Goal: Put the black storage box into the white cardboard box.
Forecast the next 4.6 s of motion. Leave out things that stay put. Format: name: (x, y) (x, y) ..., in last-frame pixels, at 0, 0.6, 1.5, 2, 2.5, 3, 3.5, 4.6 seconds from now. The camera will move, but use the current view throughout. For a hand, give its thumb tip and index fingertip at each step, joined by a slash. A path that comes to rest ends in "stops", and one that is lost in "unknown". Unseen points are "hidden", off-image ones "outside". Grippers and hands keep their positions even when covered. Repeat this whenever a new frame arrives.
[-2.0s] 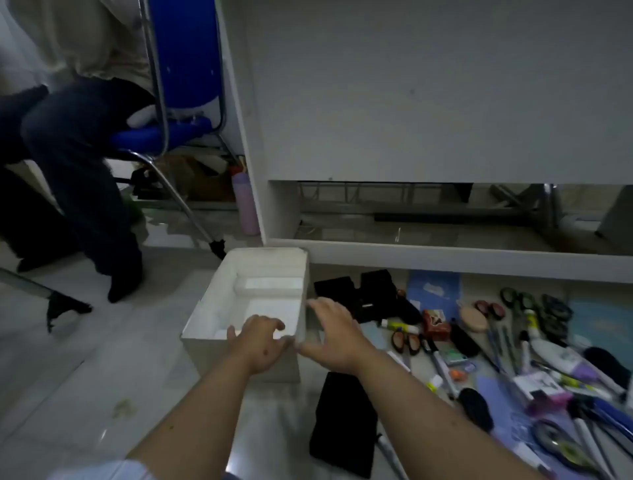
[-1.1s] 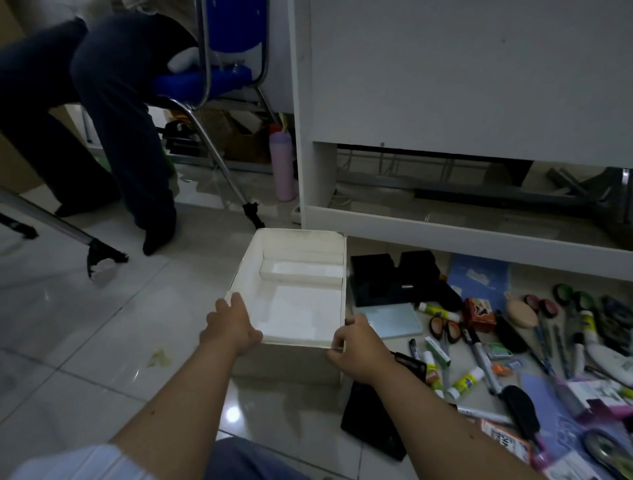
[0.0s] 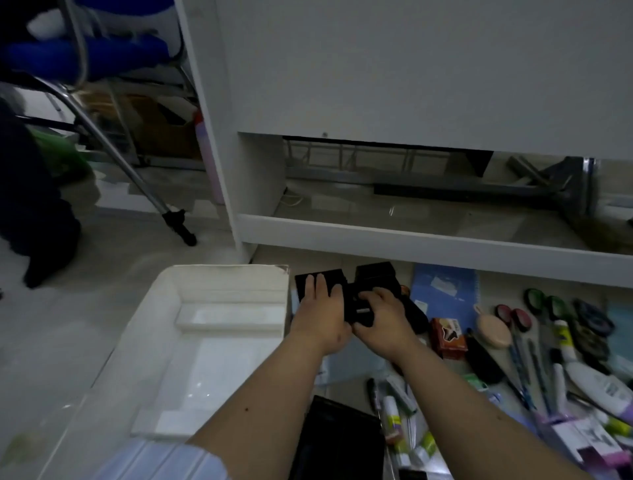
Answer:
black plastic desk organizer: (348, 292) (354, 298) (297, 234) (157, 294) (168, 335) (184, 343) (184, 350) (42, 467)
black mesh storage box: (339, 442) (339, 442) (339, 442) (339, 442) (339, 442) (339, 442) (339, 442) (339, 470)
left hand: (345, 319)/(337, 279) (348, 317)/(346, 307) (271, 259)/(283, 220) (179, 294)/(181, 281) (190, 336)/(180, 349) (206, 349)/(197, 360) (212, 361)/(199, 367) (345, 442)/(333, 420)
right hand: (348, 321)/(357, 292) (371, 318)/(371, 289) (334, 273)/(339, 234) (207, 317)/(221, 276) (217, 356)/(231, 324) (246, 355)/(243, 333) (247, 363)/(242, 349) (344, 432)/(357, 403)

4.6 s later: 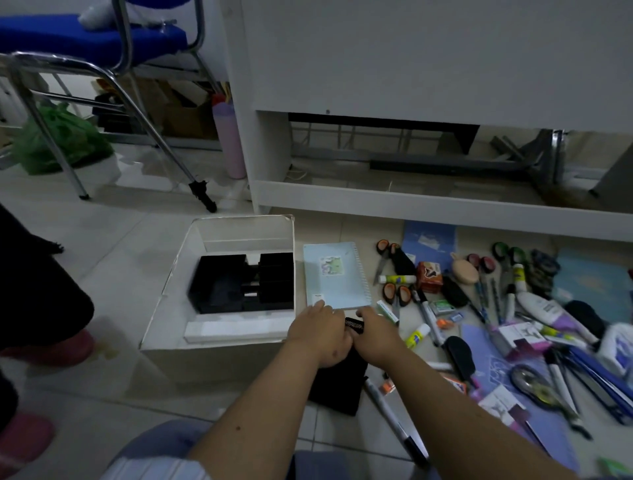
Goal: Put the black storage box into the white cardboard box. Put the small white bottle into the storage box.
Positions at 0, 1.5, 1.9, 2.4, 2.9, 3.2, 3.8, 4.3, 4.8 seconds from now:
white cardboard box: (229, 297) (229, 297) (229, 297) (239, 302) (245, 299) (246, 299) (238, 298) stops
black mesh storage box: (341, 368) (302, 247) (226, 299) (217, 326) (222, 330) (218, 328) (230, 327) stops
orange and white ink box: (453, 384) (453, 384) (453, 384) (453, 384) (453, 384) (453, 384) (453, 384) (453, 384) (439, 386)
left hand: (346, 325)/(337, 317) (302, 258)/(303, 209) (218, 295)/(219, 244) (180, 292)/(172, 282) (176, 314)/(190, 288) (192, 309)/(187, 292) (265, 280)/(261, 254) (398, 324)/(400, 305) (433, 407)/(431, 373)
right hand: (345, 324)/(354, 311) (309, 260)/(295, 205) (222, 303)/(227, 259) (220, 332)/(223, 297) (224, 338)/(226, 300) (222, 334)/(226, 298) (274, 298)/(272, 283) (416, 330)/(415, 318) (435, 393)/(440, 373)

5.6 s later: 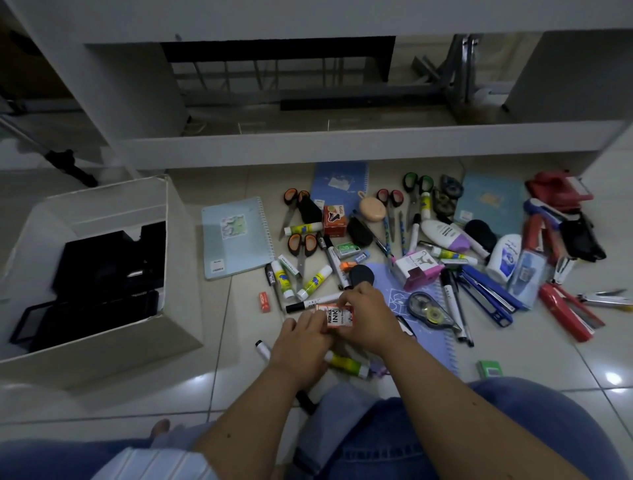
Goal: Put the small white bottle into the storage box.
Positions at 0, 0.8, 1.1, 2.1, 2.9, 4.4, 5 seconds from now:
bunch of yellow and white glue sticks: (299, 283) (291, 279) (285, 279) (266, 273) (106, 212) (77, 290) (69, 288)
left hand: (330, 348)/(333, 331) (279, 266)/(289, 265) (279, 274)/(285, 271) (268, 281)/(267, 269) (106, 216)/(113, 193) (67, 288)/(78, 273) (64, 293)/(74, 275)
right hand: (333, 324)/(337, 304) (302, 278)/(305, 266) (304, 279)/(304, 267) (269, 285)/(277, 261) (111, 235)/(101, 203) (75, 284)/(79, 279) (64, 287)/(72, 278)

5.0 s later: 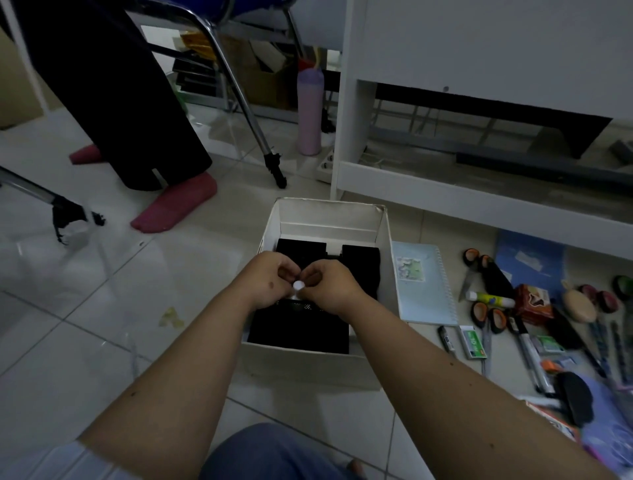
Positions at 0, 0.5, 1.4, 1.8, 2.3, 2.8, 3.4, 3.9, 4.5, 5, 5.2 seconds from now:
yellow and white glue stick: (491, 299) (491, 299) (505, 300) (499, 298) (493, 295) (604, 296) (628, 320) outside outside outside outside
left hand: (293, 292)/(300, 276) (343, 260)/(345, 239) (513, 307)/(513, 296) (498, 310)/(501, 289) (502, 312)/(495, 289) (623, 298)/(610, 287) outside outside outside outside outside
right hand: (296, 287)/(298, 279) (356, 271)/(350, 261) (538, 322)/(530, 317) (558, 322)/(547, 313) (614, 333)/(601, 326) outside outside outside outside outside outside

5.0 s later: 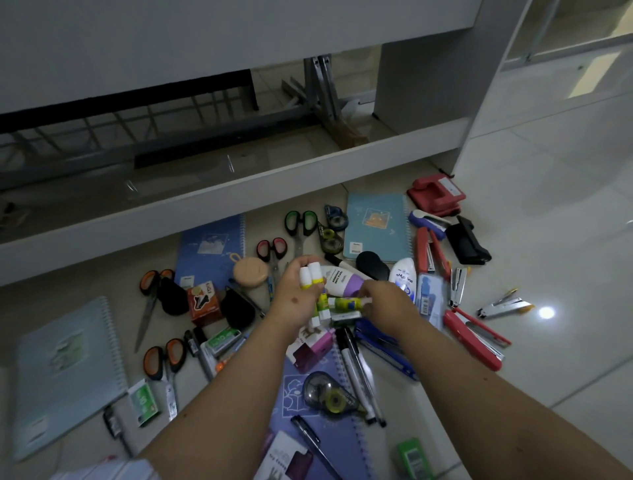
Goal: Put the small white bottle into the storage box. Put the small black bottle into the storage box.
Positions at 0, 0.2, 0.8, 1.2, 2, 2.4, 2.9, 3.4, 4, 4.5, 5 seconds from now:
yellow and white glue stick: (307, 283) (300, 279) (223, 316) (60, 369) outside outside outside outside stops
yellow and white glue stick: (318, 279) (313, 275) (235, 306) (79, 355) outside outside outside outside outside stops
yellow and white glue stick: (347, 303) (350, 291) (242, 315) (89, 362) outside outside outside outside stops
left hand: (322, 284)/(318, 260) (316, 279)/(306, 253) (260, 313)/(245, 275) (99, 365)/(99, 313) outside outside outside outside outside outside (176, 441)/(178, 397)
right hand: (369, 301)/(362, 290) (355, 283)/(348, 267) (237, 295)/(239, 289) (77, 347)/(92, 323) outside outside outside outside outside outside (237, 404)/(242, 380)

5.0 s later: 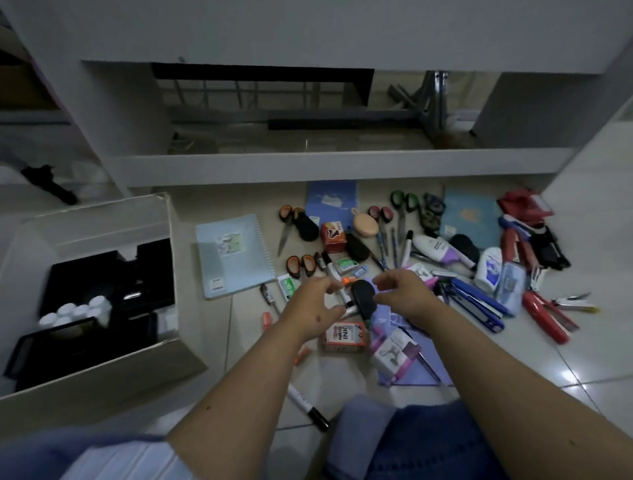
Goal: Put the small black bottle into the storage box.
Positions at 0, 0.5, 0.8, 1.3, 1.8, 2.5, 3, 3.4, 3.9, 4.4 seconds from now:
white cardboard box: (94, 307) (94, 307) (94, 307) (94, 307) (94, 307) (94, 307) (94, 307) (120, 307) (138, 299) (141, 297)
black correction tape: (364, 298) (363, 294) (368, 289) (387, 286) (386, 292) (237, 249) (127, 271) (28, 292) (31, 304) (43, 323)
clear correction tape with yellow reel: (399, 317) (399, 317) (399, 317) (421, 313) (402, 290) (237, 247) (113, 273) (16, 290) (17, 304) (37, 325)
left hand: (343, 302)/(340, 280) (367, 306)/(362, 285) (380, 300)/(367, 279) (403, 300)/(397, 275) (392, 280)/(389, 265) (247, 235)/(219, 209) (139, 256)/(122, 228) outside/(1, 271) (25, 288)/(42, 285) outside/(33, 287)
right hand: (375, 298)/(375, 286) (365, 300)/(372, 276) (372, 295)/(375, 280) (420, 327)/(422, 306) (392, 288)/(391, 268) (243, 229)/(236, 214) (121, 245)/(120, 235) (22, 266)/(24, 253) (20, 279)/(27, 270) (28, 314)/(35, 306)

